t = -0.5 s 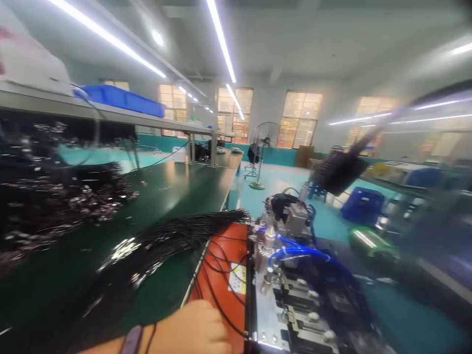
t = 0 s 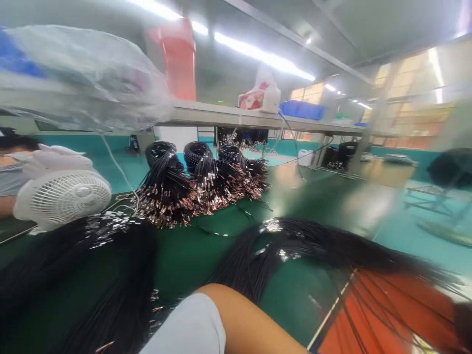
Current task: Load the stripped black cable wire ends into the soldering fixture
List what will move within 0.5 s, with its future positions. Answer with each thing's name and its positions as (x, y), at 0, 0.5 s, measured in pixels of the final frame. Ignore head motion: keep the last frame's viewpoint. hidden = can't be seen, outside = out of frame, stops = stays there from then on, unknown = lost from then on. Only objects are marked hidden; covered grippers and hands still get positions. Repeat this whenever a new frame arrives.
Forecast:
bunch of black cables with stripped ends: (376, 338) outside

